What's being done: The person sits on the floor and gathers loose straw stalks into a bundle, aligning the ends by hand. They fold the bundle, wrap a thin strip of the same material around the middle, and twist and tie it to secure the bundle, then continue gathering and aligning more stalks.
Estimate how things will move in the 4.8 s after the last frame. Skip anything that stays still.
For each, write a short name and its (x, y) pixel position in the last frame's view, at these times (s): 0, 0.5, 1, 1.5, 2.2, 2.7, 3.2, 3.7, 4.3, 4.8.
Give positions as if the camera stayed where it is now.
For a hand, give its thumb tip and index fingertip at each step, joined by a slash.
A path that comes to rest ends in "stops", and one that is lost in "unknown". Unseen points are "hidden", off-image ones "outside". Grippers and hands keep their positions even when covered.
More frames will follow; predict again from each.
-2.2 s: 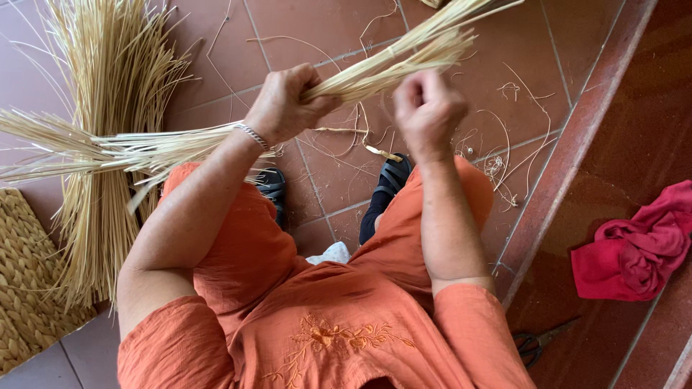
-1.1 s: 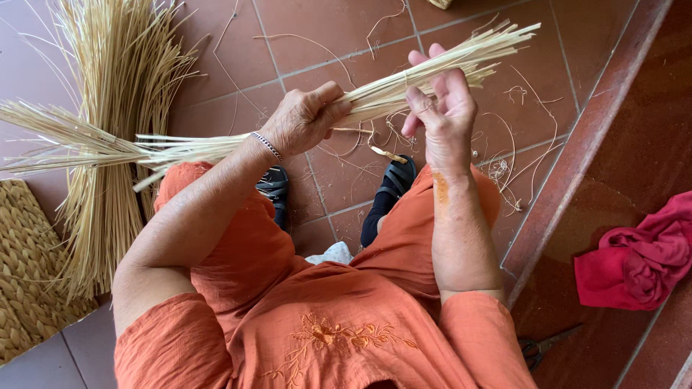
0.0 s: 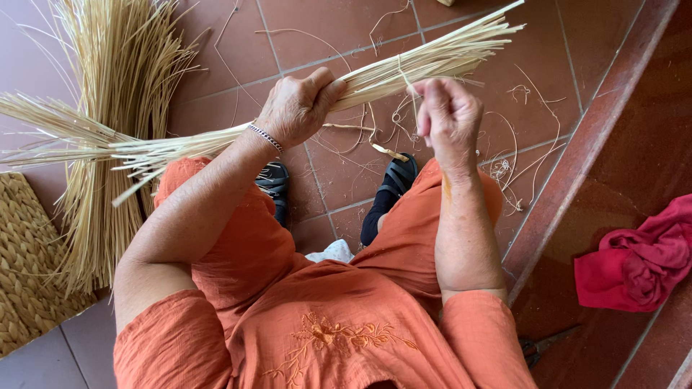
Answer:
bundle of pale straw stalks: (316, 100) (301, 103) (284, 100) (284, 103) (291, 109) (295, 110) (290, 109) (289, 122) (262, 106) (308, 91)
thin straw tie: (403, 73) (405, 72) (396, 67) (401, 72) (403, 77) (407, 81) (403, 74) (409, 79) (550, 81) hidden
wide tan binding strip: hidden (251, 116) (246, 111) (246, 113) (253, 117) (258, 119) (255, 120) (261, 128) (217, 120) hidden
left hand: (342, 84)/(329, 93) (345, 89)/(324, 94) (341, 84)/(321, 82) (344, 89)/(323, 86) (346, 98)/(327, 92) (350, 102)/(333, 94) (347, 100)/(330, 94) (352, 117)/(344, 104) (313, 92)/(296, 94) (329, 92)/(320, 87)
right hand: (427, 86)/(415, 93) (400, 85)/(410, 83) (395, 84)/(397, 86) (405, 84)/(406, 82) (401, 91)/(399, 94) (411, 92)/(417, 93) (402, 86)/(404, 83) (414, 83)/(415, 86) (536, 93)/(565, 77) (426, 87)/(429, 103)

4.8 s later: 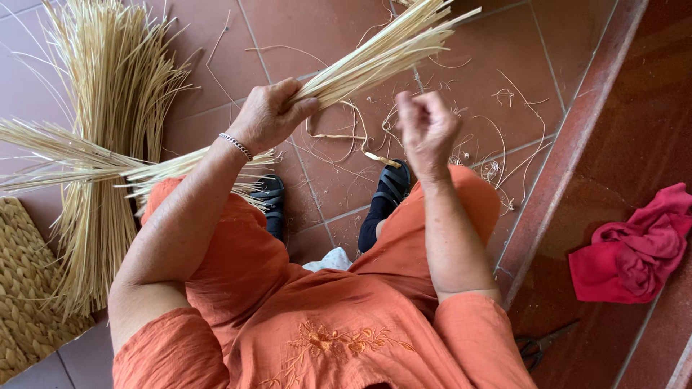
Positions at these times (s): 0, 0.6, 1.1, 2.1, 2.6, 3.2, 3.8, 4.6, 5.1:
bundle of pale straw stalks: (294, 103) (305, 110) (302, 107) (298, 107) (292, 98) (283, 98) (324, 67) (333, 41) (351, 78)
wide tan binding strip: hidden hidden hidden hidden hidden hidden (262, 49) (317, 18) (354, 63)
left hand: (315, 103)/(306, 98) (320, 121)/(316, 122) (316, 115)/(312, 117) (311, 114)/(309, 114) (300, 98)/(302, 112) (312, 111)/(298, 100) (353, 119)/(362, 102) (333, 70)/(328, 59) (345, 97)/(347, 81)
right hand: (407, 94)/(412, 108) (445, 81)/(454, 84) (465, 84)/(471, 81) (493, 74)/(484, 84) (440, 89)/(439, 88) (472, 76)/(479, 85) (364, 102)/(362, 83) (368, 70)/(370, 62) (373, 79)/(377, 76)

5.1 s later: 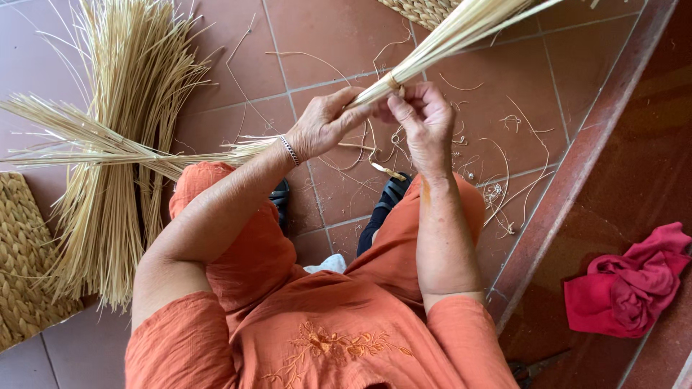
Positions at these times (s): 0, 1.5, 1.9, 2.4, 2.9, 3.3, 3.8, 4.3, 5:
bundle of pale straw stalks: (373, 93) (349, 88) (346, 87) (333, 75) (372, 86) (395, 97) (382, 104) (363, 105) (341, 109)
wide tan binding strip: (391, 82) (362, 84) (363, 102) (338, 123) (324, 124) stops
left hand: (366, 111)/(368, 95) (355, 94)/(354, 75) (353, 88)/(353, 83) (335, 67)/(337, 84) (359, 102)/(353, 116) (366, 138)/(368, 146) (356, 163)/(357, 171) (351, 175)/(354, 179) (339, 164)/(351, 169)
right hand: (395, 97)/(398, 94) (371, 103)/(377, 124) (458, 73)/(412, 87) (346, 132)/(351, 126) (420, 89)/(425, 54) (407, 102)/(407, 89) (421, 110)/(433, 106) (433, 111)/(419, 117) (439, 113)/(422, 132)

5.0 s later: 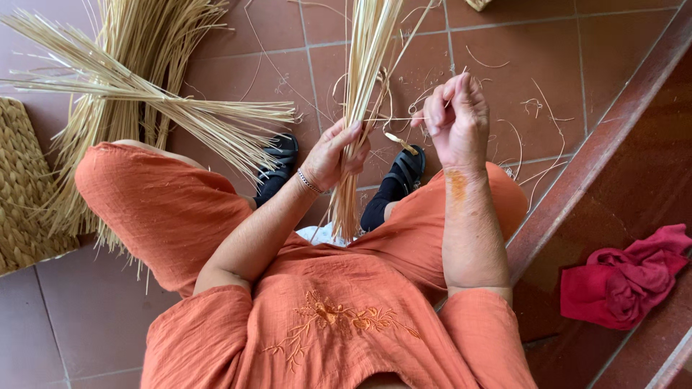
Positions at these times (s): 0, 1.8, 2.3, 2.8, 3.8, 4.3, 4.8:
bundle of pale straw stalks: (365, 65) hidden hidden (201, 95) (245, 69) (258, 68) (250, 78)
right hand: (470, 76)/(449, 96) (561, 150)/(562, 156) unknown

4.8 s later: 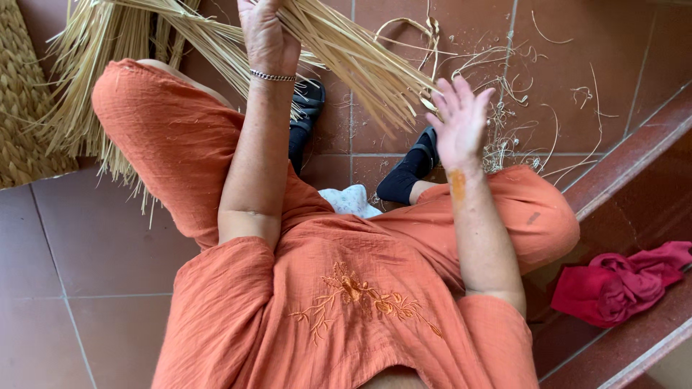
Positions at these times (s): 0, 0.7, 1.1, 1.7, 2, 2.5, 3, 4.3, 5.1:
bundle of pale straw stalks: (283, 9) (375, 2) (467, 27) (476, 29) (477, 29) (463, 20) (472, 35) (414, 39) (408, 41)
left hand: outside (382, 44)/(390, 34) (404, 89)/(416, 105) (406, 92)/(401, 97) (405, 95)/(401, 97) (401, 92)/(398, 92) (401, 104)/(396, 104) (395, 88)/(392, 88) (395, 78)/(395, 85)
right hand: (492, 89)/(456, 78) (457, 56)/(464, 32) (453, 37)/(461, 27) (458, 57)/(464, 53) (456, 62)/(462, 53) (568, 75)/(583, 80) (597, 73)/(596, 75) (414, 115)/(408, 112) (519, 73)/(512, 72)

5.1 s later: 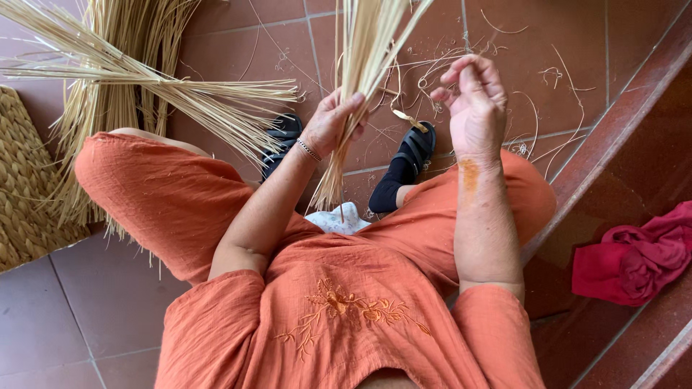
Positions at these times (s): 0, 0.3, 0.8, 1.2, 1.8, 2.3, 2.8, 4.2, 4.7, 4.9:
bundle of pale straw stalks: (363, 59) (369, 63) (375, 62) (376, 63) (384, 63) (379, 63) (369, 62) hidden hidden (348, 39)
left hand: (359, 94)/(361, 100) (371, 113)/(368, 103) (371, 105)/(370, 101) (375, 109)/(374, 98) (374, 107)/(384, 105) (378, 112)/(374, 98) (362, 101)/(366, 102) unknown
right hand: (466, 67)/(459, 67) (462, 66)/(456, 67) (473, 60)/(464, 61) (412, 87)/(412, 82) (400, 89)/(403, 81) (382, 126)/(379, 129) (385, 131)/(381, 130) (460, 185)/(446, 183) (488, 82)/(510, 41) (410, 63)/outside

